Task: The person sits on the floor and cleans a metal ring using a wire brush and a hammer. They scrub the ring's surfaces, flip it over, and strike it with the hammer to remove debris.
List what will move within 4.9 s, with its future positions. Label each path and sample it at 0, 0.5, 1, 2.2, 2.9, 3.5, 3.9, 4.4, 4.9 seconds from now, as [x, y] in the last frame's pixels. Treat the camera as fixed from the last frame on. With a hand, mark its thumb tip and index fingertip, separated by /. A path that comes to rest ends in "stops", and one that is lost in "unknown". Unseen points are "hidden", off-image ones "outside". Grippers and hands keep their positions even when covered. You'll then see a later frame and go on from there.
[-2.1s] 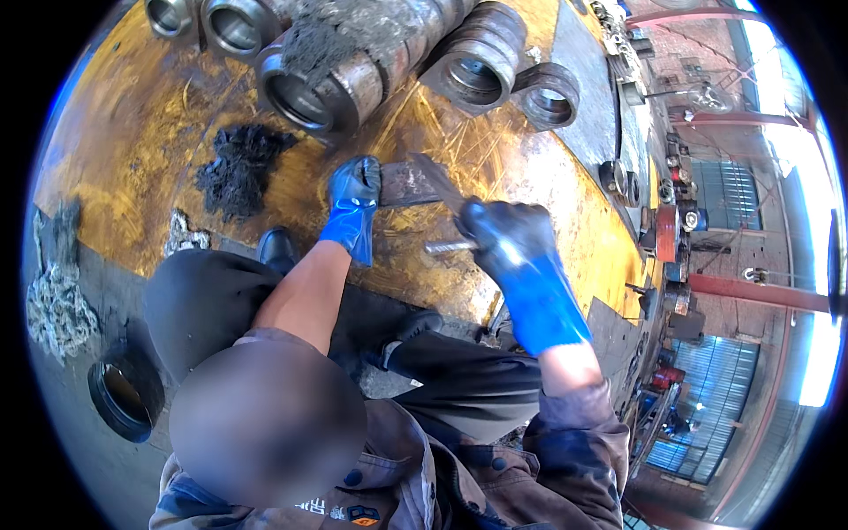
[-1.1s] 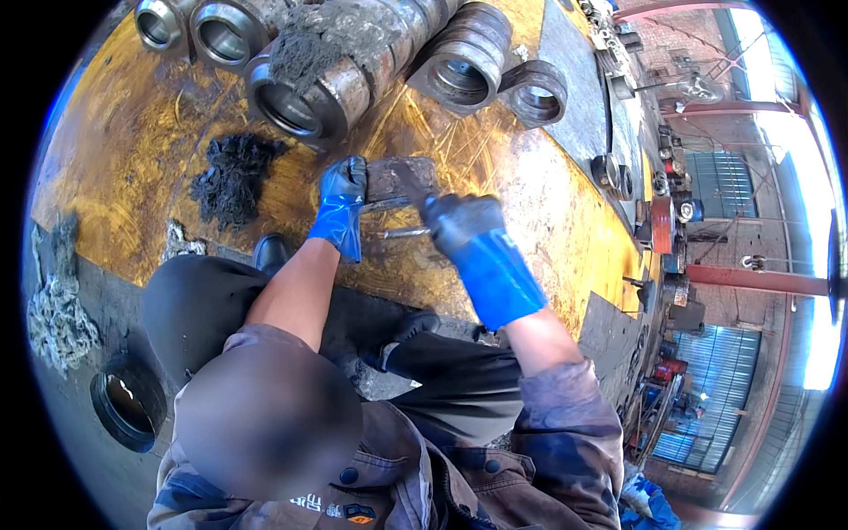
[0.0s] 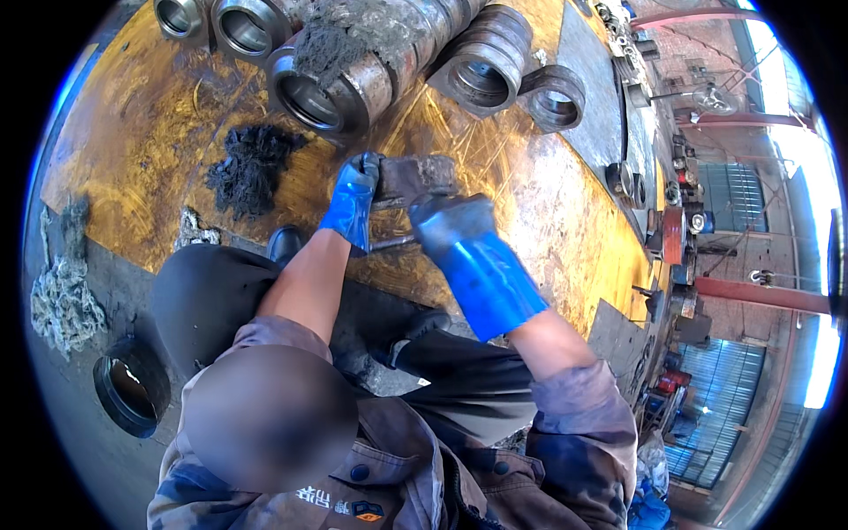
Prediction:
T-handled flat metal scraper: [424, 205] [443, 198] [472, 229] [436, 211] [478, 220] [512, 203] [509, 208] [496, 199] [499, 189]
left hand: [378, 157]/[386, 163] [369, 163]/[374, 166] [371, 160]/[377, 164] [370, 159]/[374, 165] [406, 155]/[402, 154] [401, 156]/[395, 154] [398, 154]/[392, 152] stops
right hand: [433, 217]/[432, 214] [464, 222]/[460, 210] [490, 252]/[485, 241] [454, 230]/[448, 221] [498, 236]/[493, 229] [516, 219]/[513, 211] [514, 217]/[513, 212] [507, 211]/[505, 206] [513, 208]/[509, 202]

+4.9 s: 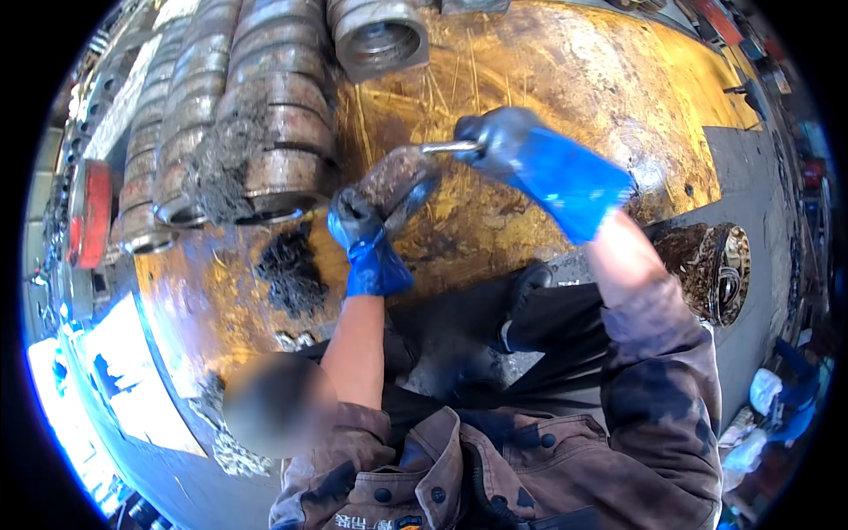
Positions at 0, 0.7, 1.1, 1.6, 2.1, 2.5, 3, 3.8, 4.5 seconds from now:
rusty metal ring: [396, 187] [400, 186] [404, 185] [403, 181] [404, 184] [425, 179] [407, 198] [410, 186] [409, 186]
T-handled flat metal scraper: [450, 147] [450, 166] [455, 145] [463, 150] [477, 158] [535, 177] [525, 197] [521, 149] [509, 119]
left hand: [359, 186]/[358, 186] [364, 187]/[361, 185] [363, 188]/[361, 186] [366, 184]/[362, 182] [360, 188]/[358, 186] [428, 186]/[412, 166] [473, 216]/[482, 191] [375, 176]/[365, 166] [363, 185]/[359, 178]
right hand: [482, 153]/[475, 148] [474, 167]/[466, 163] [482, 147]/[479, 142] [480, 148]/[488, 149] [487, 169]/[500, 166] [555, 173]/[544, 193] [586, 211]/[597, 172] [550, 156]/[532, 142] [539, 126]/[523, 105]

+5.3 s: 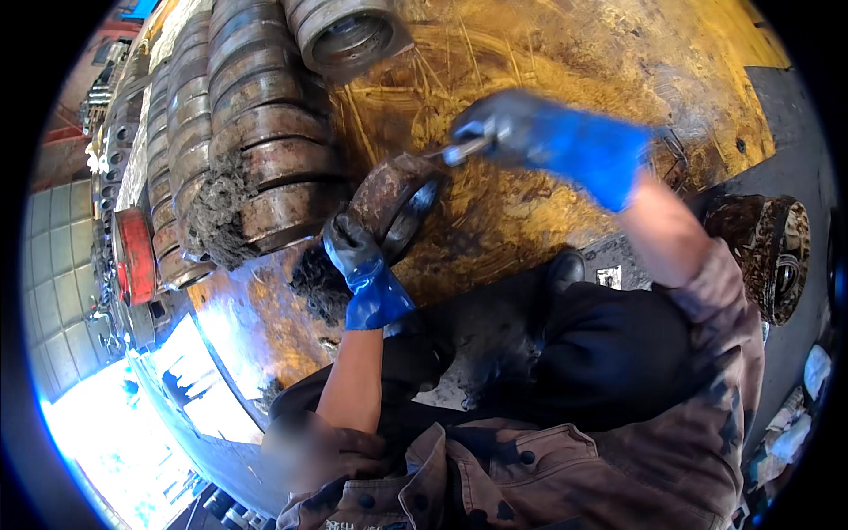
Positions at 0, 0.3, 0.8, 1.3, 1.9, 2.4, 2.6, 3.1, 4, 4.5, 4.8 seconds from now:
T-handled flat metal scraper: [452, 148] [468, 119] [430, 155] [437, 158] [439, 161] [430, 164] [437, 156] [417, 168] [429, 144] [408, 162] [408, 178]
right hand: [478, 125]/[462, 117] [479, 122]/[455, 114] [467, 140]/[438, 132] [469, 145]/[435, 132] [481, 149]/[451, 143] [463, 148]/[426, 142] [459, 153]/[426, 153] [456, 156]/[424, 154] [464, 146]/[441, 136] [446, 162]/[421, 166] [444, 177]/[419, 176]

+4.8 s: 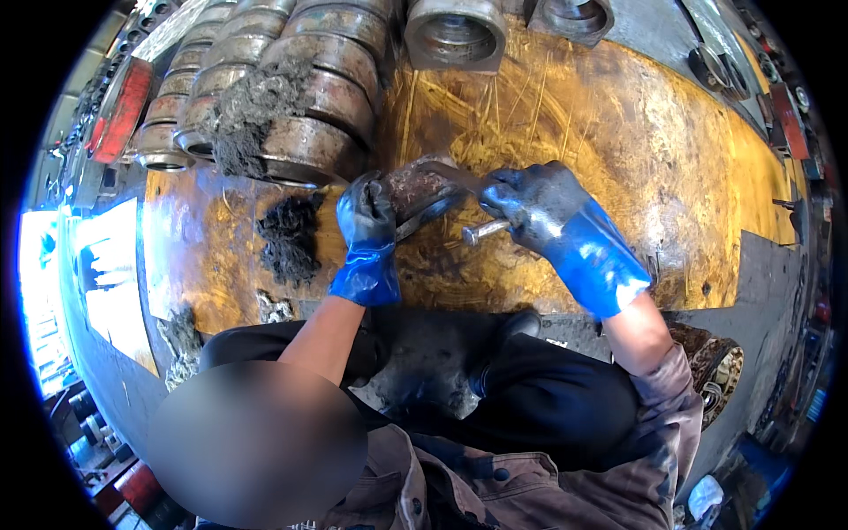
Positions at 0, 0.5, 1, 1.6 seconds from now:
T-handled flat metal scraper: [478, 188] [464, 189] [477, 191] [507, 174]
right hand: [509, 205]/[490, 192] [508, 201]/[485, 189] [523, 202]/[498, 183] [538, 195]/[520, 181]

